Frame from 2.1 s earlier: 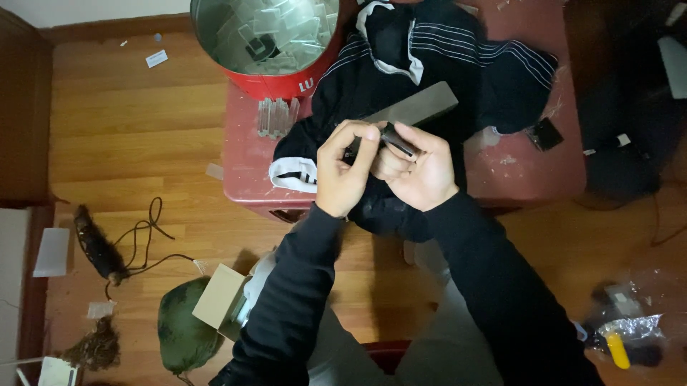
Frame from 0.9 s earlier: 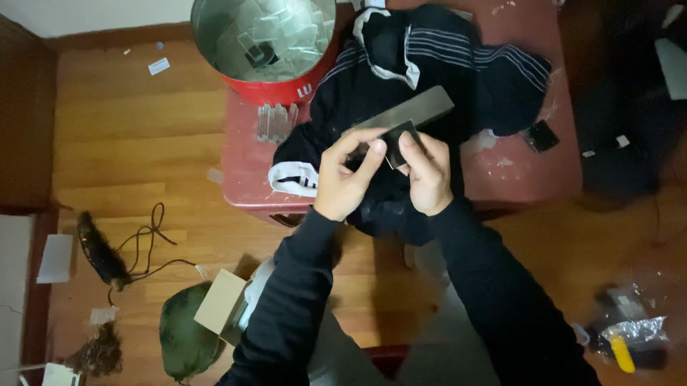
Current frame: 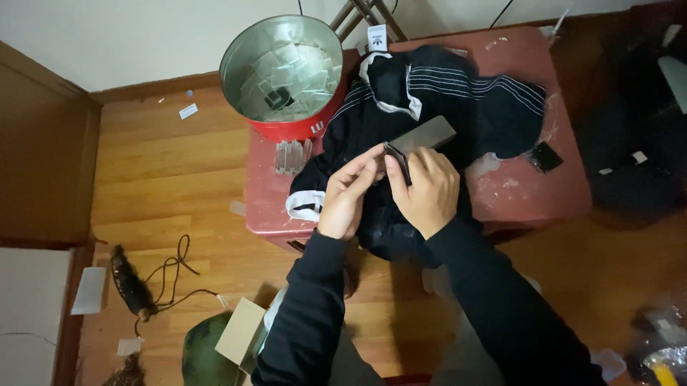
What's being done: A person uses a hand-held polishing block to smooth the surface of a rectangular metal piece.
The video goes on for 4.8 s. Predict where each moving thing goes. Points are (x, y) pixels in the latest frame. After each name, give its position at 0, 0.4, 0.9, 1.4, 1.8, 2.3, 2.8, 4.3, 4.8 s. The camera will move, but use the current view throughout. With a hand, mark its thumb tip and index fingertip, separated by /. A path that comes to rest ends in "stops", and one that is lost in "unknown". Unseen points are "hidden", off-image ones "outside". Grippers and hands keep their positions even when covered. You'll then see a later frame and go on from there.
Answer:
small dark square piece: (397, 162) (435, 140) (432, 137) (420, 139) (410, 145) (373, 167) (368, 162) (423, 128) (424, 122)
left hand: (375, 161)/(382, 144) (364, 164)/(362, 143) (382, 172)/(369, 153) (380, 173)/(368, 154) (382, 177)/(364, 149) (376, 182)/(359, 145) (375, 183)/(359, 145) (386, 176)/(366, 145) (398, 172)/(377, 149)
right hand: (386, 157)/(405, 169) (430, 134)/(433, 127) (429, 140)/(432, 132) (419, 140)/(417, 128) (408, 147)/(405, 139) (377, 173)/(368, 163) (372, 165)/(368, 158) (417, 135)/(426, 131) (416, 131)/(420, 125)

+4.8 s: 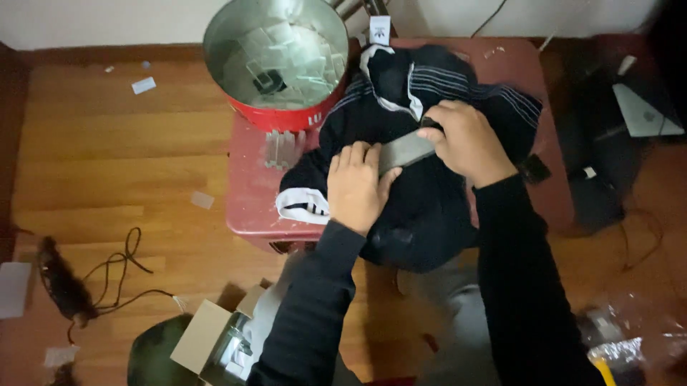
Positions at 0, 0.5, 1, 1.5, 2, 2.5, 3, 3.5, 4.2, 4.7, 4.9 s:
small dark square piece: (430, 124) (430, 133) (427, 122) (420, 136) (433, 122) (439, 124) (439, 133) (442, 119) (444, 121) (443, 128) (436, 136)
right hand: (421, 133)/(425, 127) (424, 143)/(430, 137) (423, 132)/(434, 126) (413, 144)/(427, 138) (424, 129)/(440, 125) (434, 129)/(441, 126) (430, 137)/(440, 139) (436, 122)/(446, 126) (437, 125)/(449, 126) (437, 135)/(447, 132) (428, 142)/(436, 136)

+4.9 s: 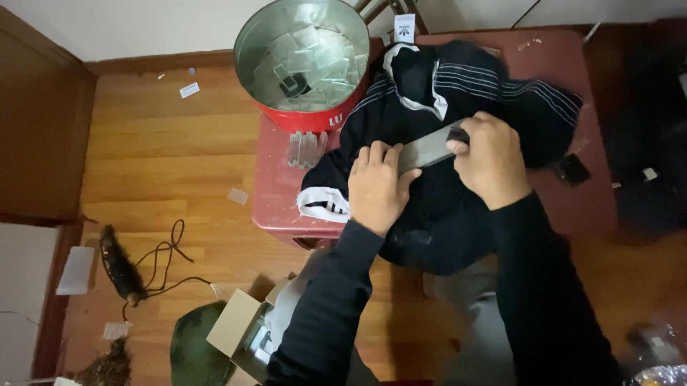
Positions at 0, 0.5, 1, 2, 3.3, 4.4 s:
small dark square piece: (458, 136) (468, 121) (465, 132) (447, 156) (445, 168) (441, 167)
left hand: (420, 174)/(398, 149) (419, 173)/(399, 148) (418, 174)/(399, 150) (420, 157)/(418, 145) (452, 176)/(440, 148) (450, 180)/(444, 141)
right hand: (450, 142)/(459, 136) (463, 127)/(473, 124) (458, 139)/(468, 134) (455, 136)/(447, 150) (442, 148)/(437, 160) (441, 146)/(432, 145)

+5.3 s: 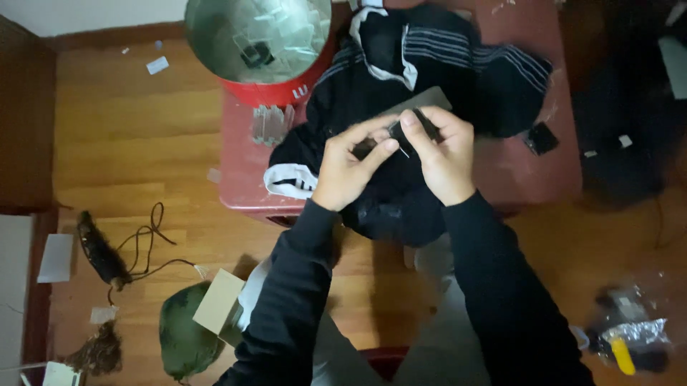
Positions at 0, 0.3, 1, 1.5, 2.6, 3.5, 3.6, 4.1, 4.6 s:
small dark square piece: (412, 132) (403, 127) (440, 109) (436, 113) (416, 121) (411, 123) (405, 128) (444, 109) (410, 125)
left hand: (400, 142)/(396, 114) (392, 129)/(389, 109) (334, 100)/(342, 92) (383, 148)/(362, 113) (370, 155)/(356, 117) stops
right hand: (404, 116)/(400, 119) (388, 120)/(389, 119) (428, 114)/(433, 119) (429, 120)/(442, 128) (404, 133)/(419, 127) (401, 140)/(413, 137) (395, 141)/(409, 136) (436, 118)/(446, 122) (403, 136)/(417, 130)

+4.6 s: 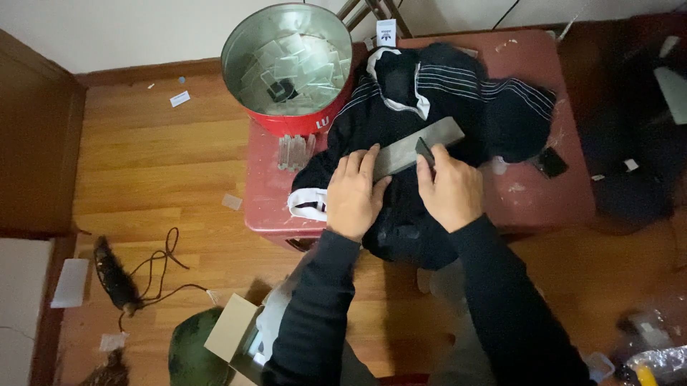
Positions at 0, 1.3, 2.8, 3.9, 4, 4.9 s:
small dark square piece: (425, 152) (459, 134) (441, 140) (424, 149) (414, 157) (444, 137)
right hand: (420, 162)/(432, 157) (455, 144)/(464, 144) (431, 156)/(443, 148) (419, 162)/(431, 157) (411, 167)/(423, 158) (435, 150)/(449, 142)

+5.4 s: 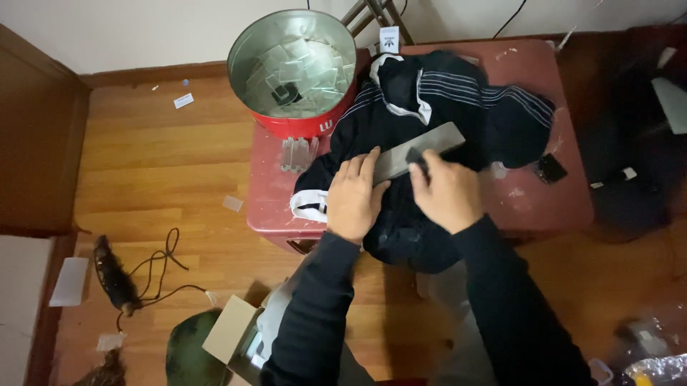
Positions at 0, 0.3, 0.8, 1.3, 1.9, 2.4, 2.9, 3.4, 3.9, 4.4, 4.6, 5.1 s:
small dark square piece: (416, 160) (411, 162) (438, 146) (428, 149) (448, 140) (417, 159) (451, 140) (409, 162) (435, 144) (428, 148) (419, 154) (423, 151)
right hand: (411, 171)/(422, 161) (406, 172)/(417, 161) (431, 161)/(445, 149) (423, 166)/(434, 157) (441, 154)/(454, 145) (412, 170)/(423, 159) (446, 152)/(457, 146) (405, 173)/(414, 164) (427, 159)/(440, 150) (423, 163)/(433, 155) (412, 169)/(423, 161) (418, 166)/(428, 160)

